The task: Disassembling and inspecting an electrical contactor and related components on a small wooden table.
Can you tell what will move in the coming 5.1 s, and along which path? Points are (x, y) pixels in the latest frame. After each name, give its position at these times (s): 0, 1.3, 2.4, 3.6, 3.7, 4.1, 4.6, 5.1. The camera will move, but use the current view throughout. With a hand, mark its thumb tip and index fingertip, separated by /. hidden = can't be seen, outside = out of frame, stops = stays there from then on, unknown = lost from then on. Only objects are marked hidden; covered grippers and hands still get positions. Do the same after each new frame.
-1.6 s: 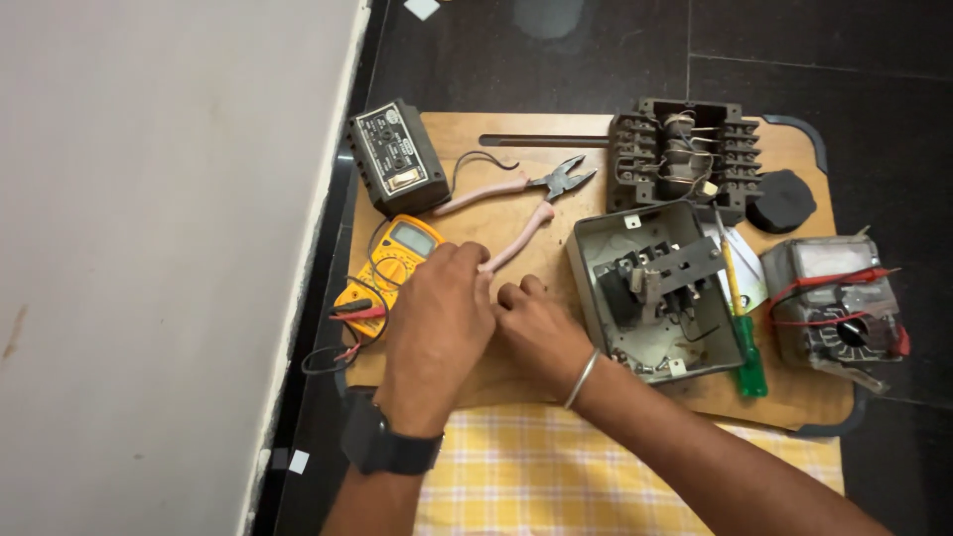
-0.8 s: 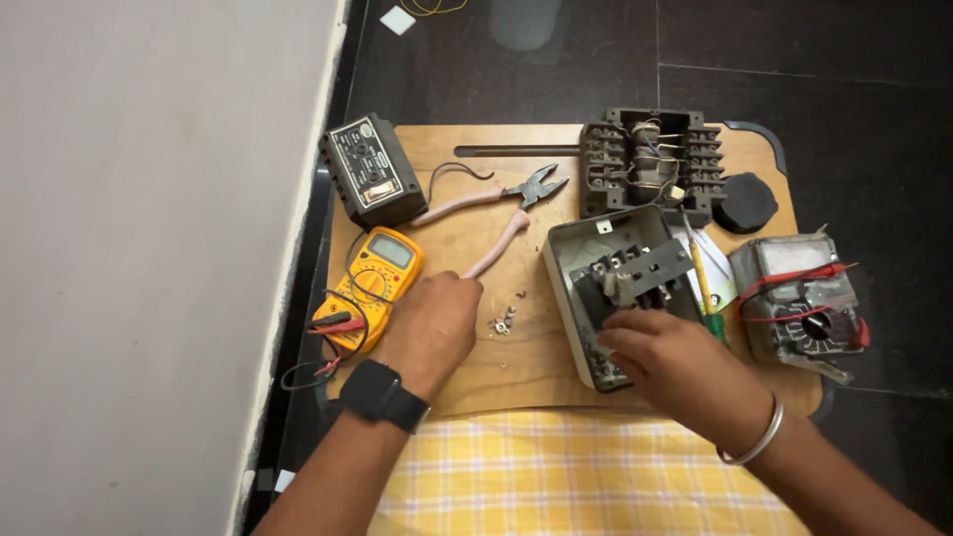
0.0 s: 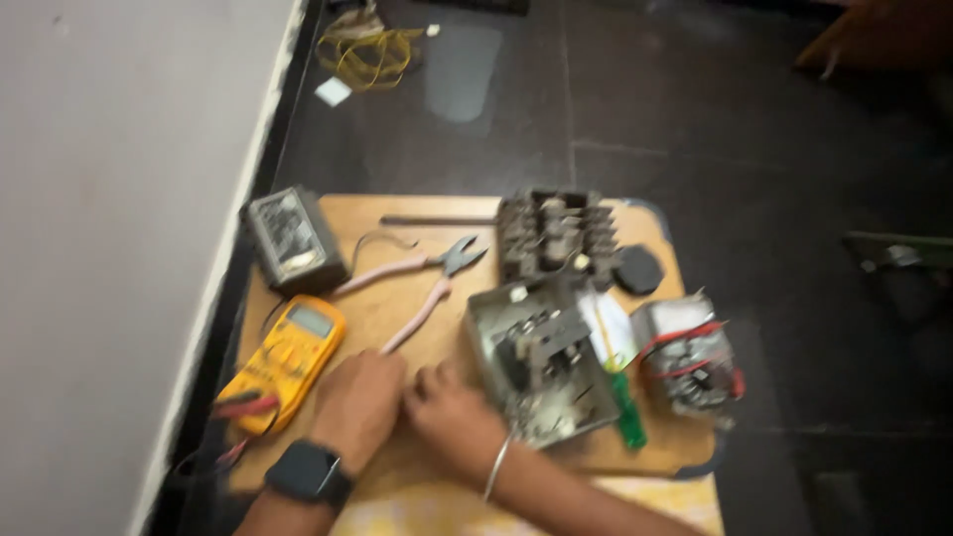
left hand: (383, 386)/(385, 392) (528, 399)/(529, 382) (416, 351)/(411, 341) (436, 367)/(425, 364) (436, 364)/(423, 361) (434, 355)/(425, 352) (439, 350)/(427, 345) (440, 346)/(429, 340)
right hand: (425, 423)/(415, 395) (555, 402)/(547, 386) (441, 435)/(426, 411) (526, 429)/(516, 417) (480, 447)/(463, 435) (452, 440)/(441, 428) (458, 431)/(445, 419) (509, 411)/(513, 402)

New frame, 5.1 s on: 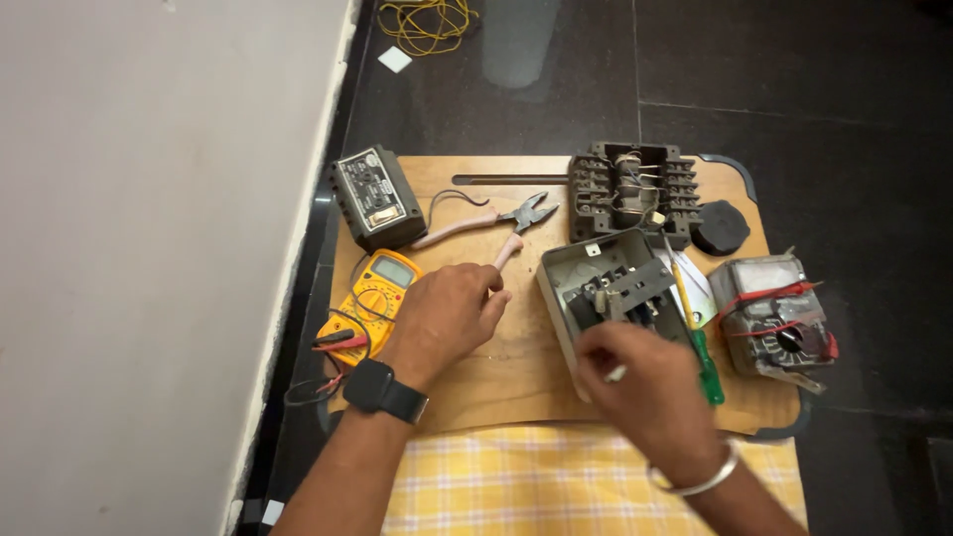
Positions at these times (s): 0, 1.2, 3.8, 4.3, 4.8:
grey metal switch box: (614, 302) (659, 293) (646, 342) hidden hidden
left hand: (505, 299)/(494, 294) (589, 274)/(576, 296) unknown
right hand: (574, 360)/(578, 352) (702, 299)/(702, 300) (706, 329)/(709, 324) (860, 242)/(792, 244) (622, 287)/(653, 286)

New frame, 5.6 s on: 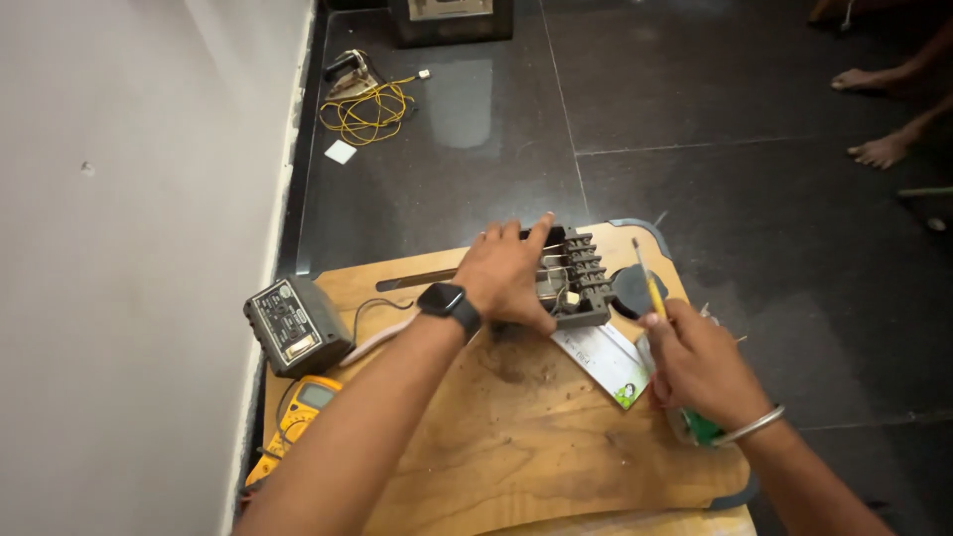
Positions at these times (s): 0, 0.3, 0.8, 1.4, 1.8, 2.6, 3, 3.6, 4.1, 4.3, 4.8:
dark contactor block with terminals: (554, 278) (527, 320) (517, 349) (532, 359) (531, 361) (535, 367) (541, 364) (541, 366) (541, 376) stops
green and yellow screwdriver: (669, 335) (665, 327) (634, 355) (611, 353) (617, 337) (607, 352) (610, 329) (639, 322) (630, 338) (611, 358) (558, 460)
left hand: (545, 329)/(546, 214) (517, 393)/(491, 264) (497, 448)/(491, 323) (506, 450)/(497, 330) (511, 465)/(497, 326) (484, 360)/(462, 309) (460, 333)/(449, 325) (522, 377)/(541, 355) (524, 366)/(542, 347) (507, 365)/(516, 347) (477, 346)/(495, 335)
right hand: (643, 312)/(643, 333) (642, 304)/(639, 321) (622, 357)/(609, 321) (615, 365)/(599, 316) (647, 331)/(605, 331) (624, 382)/(619, 339) (650, 351)/(645, 327) (702, 285)/(720, 263) (688, 312)/(704, 279) (653, 332)/(668, 308) (578, 529)/(591, 491)

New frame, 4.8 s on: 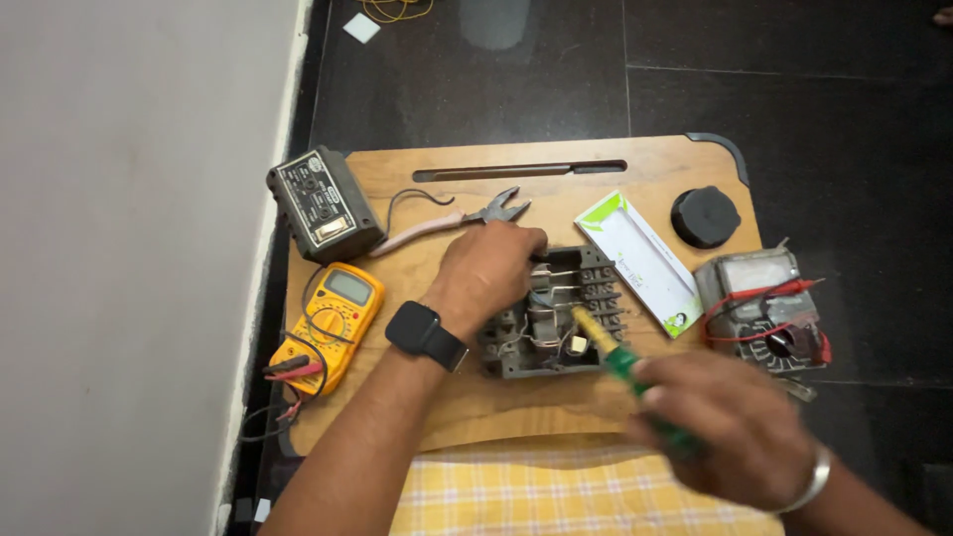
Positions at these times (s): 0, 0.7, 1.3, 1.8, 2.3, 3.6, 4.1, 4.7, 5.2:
green and yellow screwdriver: (621, 362) (631, 338) (685, 296) (641, 331) (651, 230) (661, 216) (624, 197) (641, 205) (674, 214)
left hand: (517, 261)/(535, 253) (519, 262)/(535, 256) (524, 260)/(537, 257) (523, 261)/(536, 259) (564, 267)/(541, 251) (580, 379)/(576, 229) stops
right hand: (630, 428)/(652, 393) (629, 404)/(644, 370) (740, 337)/(735, 296) (675, 381)/(662, 355) (726, 180)/(715, 218) (752, 93)/(700, 174) (641, 83)/(644, 159) (674, 109)/(695, 171) (751, 110)/(720, 199)

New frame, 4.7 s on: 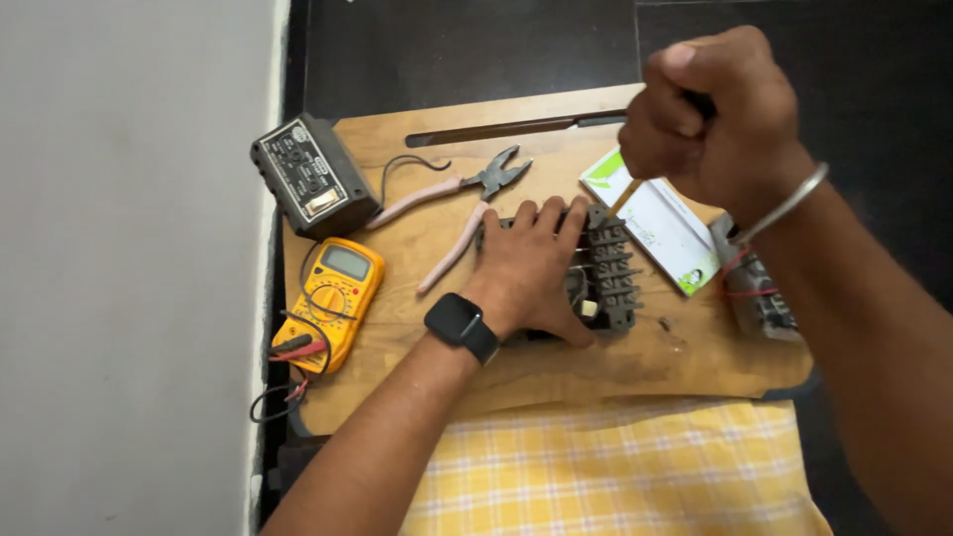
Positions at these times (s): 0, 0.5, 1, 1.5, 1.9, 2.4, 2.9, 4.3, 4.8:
green and yellow screwdriver: (646, 171) (684, 180) (683, 193) (668, 193) (645, 209) (645, 180) (647, 187) (641, 191) (741, 198)
right hand: (681, 56)/(707, 128) (774, 50)/(737, 159) (807, 76)/(766, 178) (771, 71)/(739, 169) (711, 123)/(677, 205) (701, 51)/(703, 139) (692, 83)/(717, 159) (694, 90)/(717, 187) (936, 99)/(881, 167)

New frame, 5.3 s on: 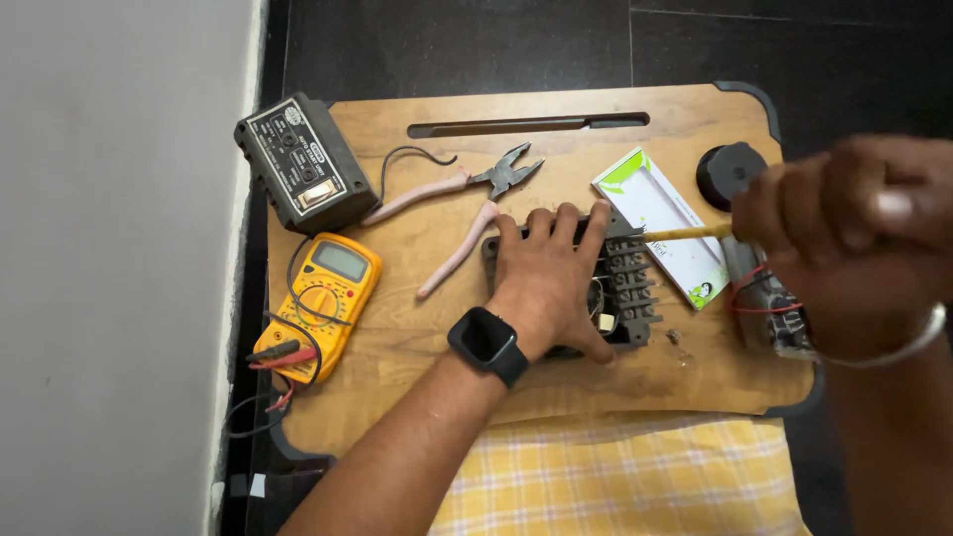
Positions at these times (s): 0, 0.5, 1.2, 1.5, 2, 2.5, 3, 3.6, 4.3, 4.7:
dark contactor block with terminals: (572, 287) (574, 284) (573, 282) (573, 281) (575, 279) (579, 278) (579, 284) (572, 308) (575, 314) (573, 305)
green and yellow screwdriver: (749, 228) (723, 200) (696, 176) (691, 178) (714, 185) (799, 242) (669, 289) (787, 344) (818, 346) (771, 287)
left hand: (600, 370)/(597, 203) (604, 367)/(598, 199) (606, 364)/(600, 194) (603, 361)/(600, 192) (607, 363)/(605, 193) (610, 363)/(602, 195) (605, 359)/(608, 199) (598, 280)/(648, 243) (585, 252)/(587, 251) (568, 250)/(577, 251)
right hand: (894, 189)/(865, 242) (831, 111)/(830, 189) (825, 52)/(780, 145) (792, 62)/(779, 151) (840, 88)/(809, 153) (910, 283)/(882, 311) (693, 399)/(746, 393) (856, 464)/(864, 458) (916, 463)/(909, 465) (910, 321)/(891, 342)

